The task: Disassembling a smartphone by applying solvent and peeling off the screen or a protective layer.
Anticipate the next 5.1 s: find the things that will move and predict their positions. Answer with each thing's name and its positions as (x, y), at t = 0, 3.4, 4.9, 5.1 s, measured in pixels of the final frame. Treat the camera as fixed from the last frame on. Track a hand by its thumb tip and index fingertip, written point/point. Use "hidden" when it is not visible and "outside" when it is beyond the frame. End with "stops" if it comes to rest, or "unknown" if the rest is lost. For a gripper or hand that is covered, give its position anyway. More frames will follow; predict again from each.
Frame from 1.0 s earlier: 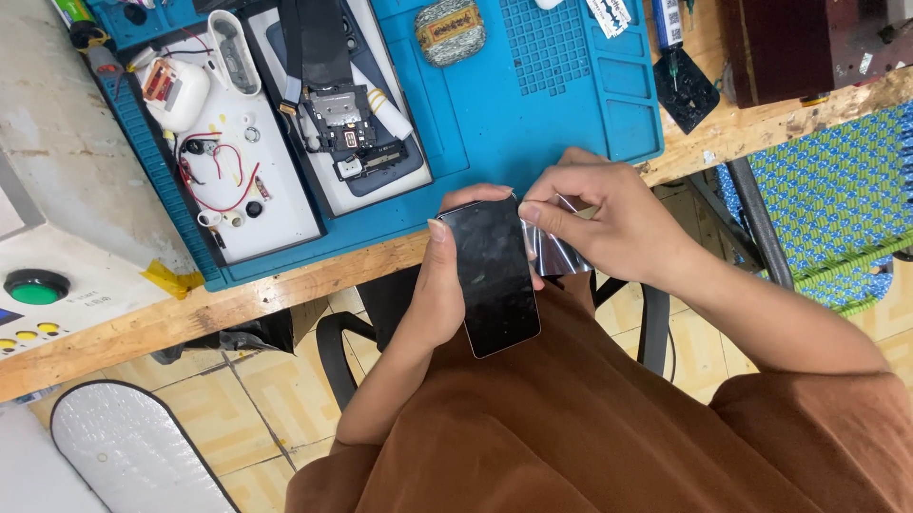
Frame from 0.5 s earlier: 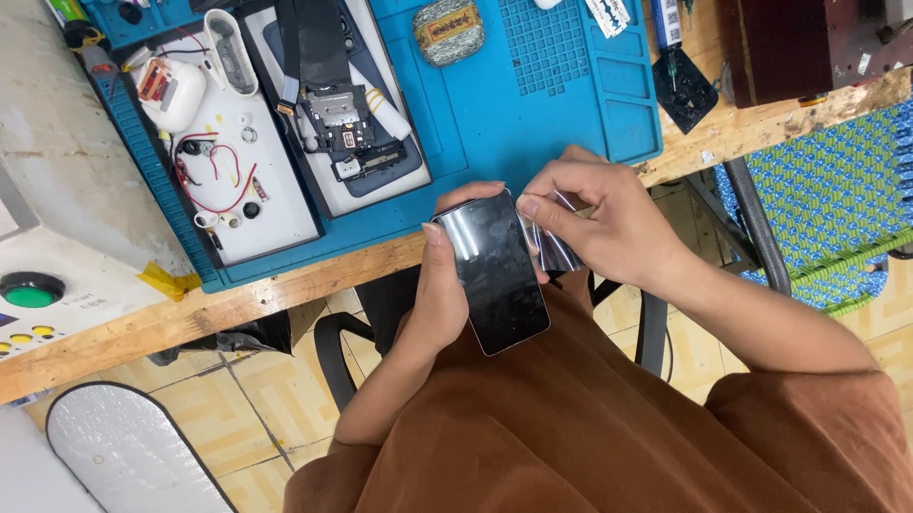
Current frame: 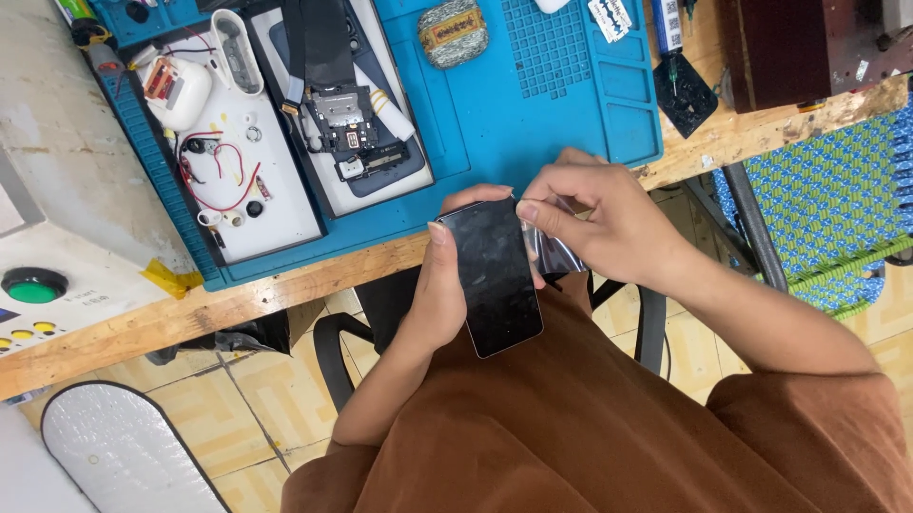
black smartphone: (494, 276) (391, 313) (403, 289) (405, 289)
clear plastic sheet: (553, 242) (318, 283) (328, 275) (325, 275)
solvent bottle with yellow band: hidden (683, 56) (635, 170) (624, 195)
left hand: (427, 223)/(505, 199) (398, 299)/(438, 230) (375, 257)/(454, 205) (377, 266)/(457, 198)
right hand: (522, 211)/(523, 228) (678, 51)/(701, 84) (597, 169)/(636, 131) (593, 200)/(633, 160)

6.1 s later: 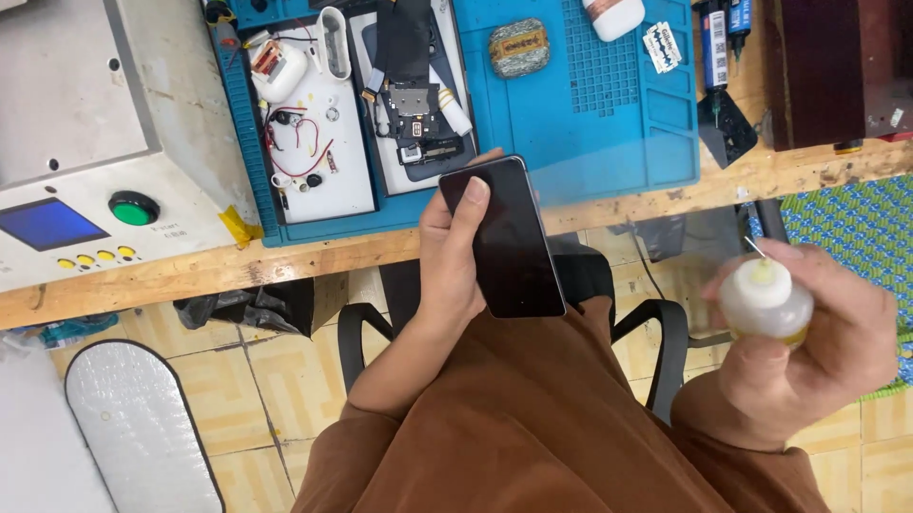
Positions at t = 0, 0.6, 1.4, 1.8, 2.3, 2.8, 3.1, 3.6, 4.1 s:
black smartphone: (505, 238) (498, 231) (502, 244) (507, 267) (474, 268) (462, 272) (463, 260) (473, 261) (465, 264)
clear plastic sheet: (616, 192) (593, 178) (604, 147) (613, 198) (584, 213) (565, 200) (549, 177) (557, 177) (555, 187)
solvent bottle with yellow band: (765, 302) (595, 243) (706, 161) (659, 118) (642, 114) stops
left hand: (481, 183)/(498, 154) (469, 177)/(472, 150) (478, 194)/(493, 163) (469, 208)/(508, 167) (418, 217)/(470, 168) (396, 236)/(458, 195) (396, 236)/(437, 192) (397, 253)/(446, 207) (392, 241)/(446, 208)
right hand: (750, 331)/(761, 245) (564, 251)/(579, 204) (671, 181)/(733, 136) (641, 131)/(678, 86) (696, 149)/(726, 121) (498, 219)/(495, 208) (485, 198)/(488, 204) stops

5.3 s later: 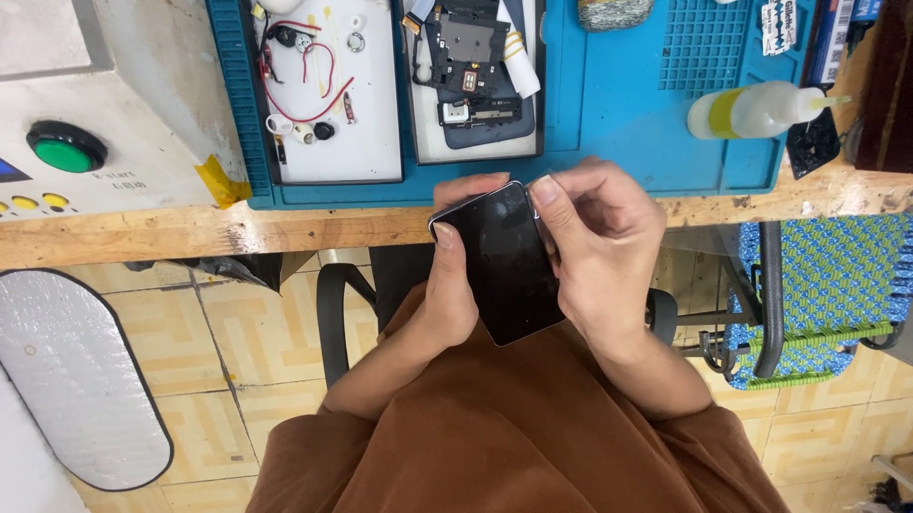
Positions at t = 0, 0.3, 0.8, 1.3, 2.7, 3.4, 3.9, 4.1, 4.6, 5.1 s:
clear plastic sheet: (635, 185) (635, 183) (643, 176) (642, 180) (653, 224) (652, 226) (650, 198) (651, 190) (664, 163) (664, 168)
left hand: (422, 222)/(485, 185) (427, 233)/(487, 192) (439, 226)/(510, 188) (428, 229)/(496, 190) (446, 227)/(505, 197) (461, 227)/(508, 196) (464, 225)/(509, 195) (460, 228)/(510, 195) (453, 230)/(510, 197) (464, 225)/(517, 197)
right hand: (538, 174)/(539, 193) (541, 204)/(547, 217) (547, 199)/(555, 209) (550, 213)/(556, 213) (545, 202)/(552, 209) (549, 188)/(554, 198) (550, 182)/(555, 198) (549, 185)/(554, 202) (545, 227)/(553, 218) (554, 211)/(558, 217)

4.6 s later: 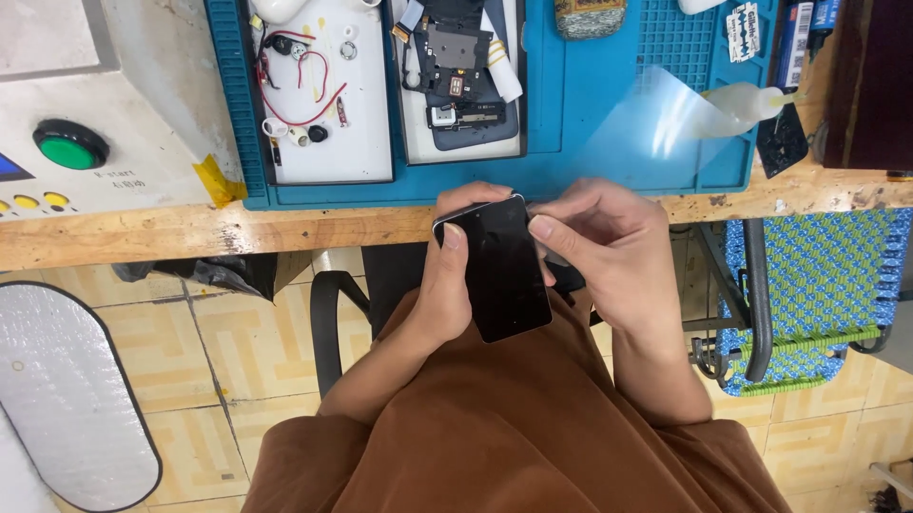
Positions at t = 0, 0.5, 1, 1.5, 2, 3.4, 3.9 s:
clear plastic sheet: (639, 160) (639, 164) (631, 151) (634, 157) (648, 185) (634, 187) (637, 182)
left hand: (442, 226)/(496, 196) (452, 220)/(502, 195) (446, 222)/(494, 197) (436, 233)/(486, 218) (441, 239)/(487, 224) (455, 234)/(492, 214) (456, 231)/(493, 212)
right hand: (530, 223)/(538, 214) (538, 207)/(542, 213) (537, 198)/(542, 208) (533, 229)/(542, 232) (537, 220)/(546, 219) (529, 204)/(540, 206) (531, 197)/(539, 204)

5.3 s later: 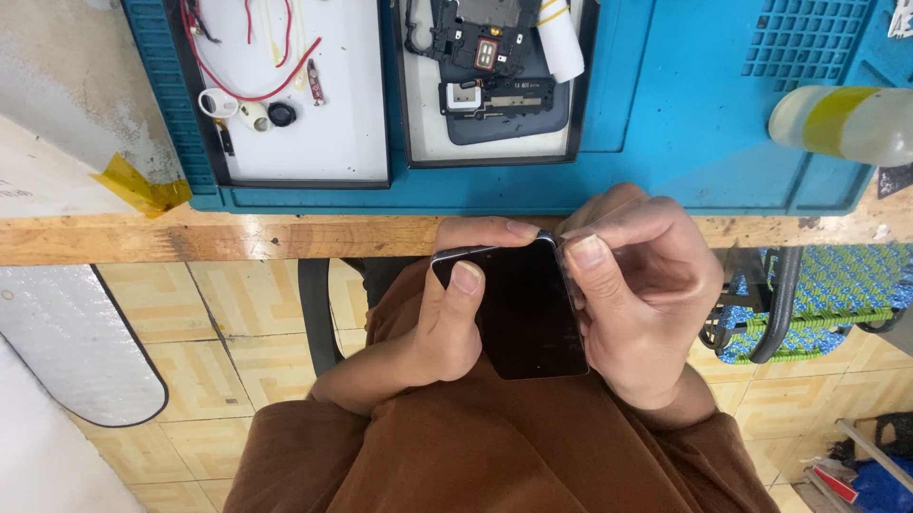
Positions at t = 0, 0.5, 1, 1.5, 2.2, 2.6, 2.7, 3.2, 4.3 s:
black smartphone: (519, 305) (519, 308) (513, 324) (508, 338) (508, 314) (504, 304) (508, 304) (509, 320) (513, 308)
clear plastic sheet: (728, 256) (727, 255) (674, 146) (597, 181) (588, 152) (606, 154) (615, 155) (682, 171) (706, 214)
solvent bottle with yellow band: (852, 124) (852, 124) (852, 124) (789, 290) (620, 320) (910, 195) (876, 163) (888, 162) (888, 162)
left hand: (463, 270)/(514, 238) (465, 269)/(515, 238) (413, 273)/(489, 214) (372, 288)/(484, 213) (389, 258)/(471, 193) (397, 252)/(489, 174) (399, 252)/(487, 166) (417, 258)/(515, 214) (421, 276)/(498, 218)
right hand: (577, 241)/(587, 251) (579, 239)/(591, 246) (816, 320)/(887, 231) (743, 312)/(888, 311) (583, 332)/(637, 290) (843, 203)/outside (839, 178)/outside (630, 290)/(581, 223) (560, 225)/(568, 229)

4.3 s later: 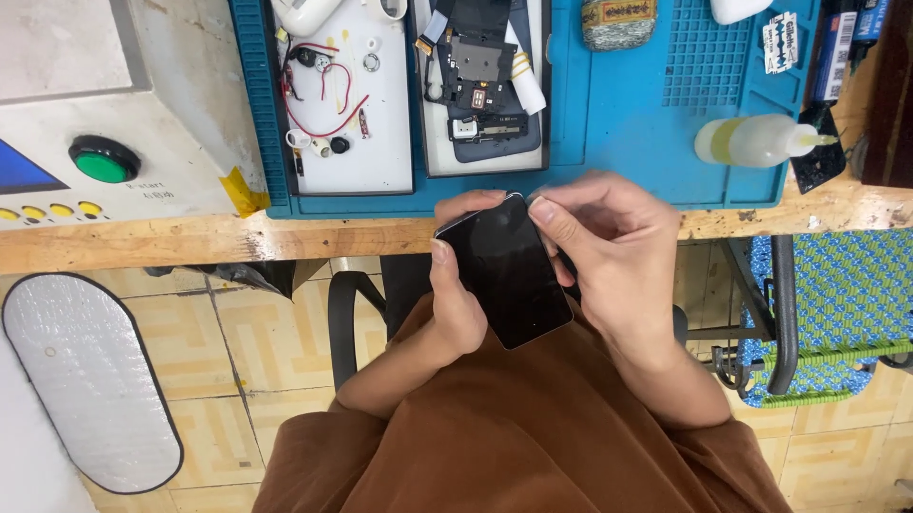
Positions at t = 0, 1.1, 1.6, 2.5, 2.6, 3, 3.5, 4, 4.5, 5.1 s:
clear plastic sheet: (635, 185) (648, 149) (666, 177) (668, 153) (666, 150) (661, 134) (658, 131) (659, 128) (661, 129) (595, 147)
left hand: (439, 243)/(494, 207) (436, 249)/(495, 215) (445, 247)/(502, 214) (429, 246)/(494, 213) (428, 245)/(494, 212) (426, 245)/(489, 213) (430, 245)/(490, 211) (435, 244)/(494, 209) (439, 244)/(502, 209) (434, 233)/(522, 190)
right hand: (537, 204)/(543, 207) (535, 217)/(541, 217) (544, 218)/(552, 221) (536, 204)/(543, 214) (536, 202)/(542, 212) (536, 199)/(541, 210) (535, 197)/(540, 211) (533, 195)/(539, 212) (535, 192)/(541, 212) (797, 220)/(800, 222)

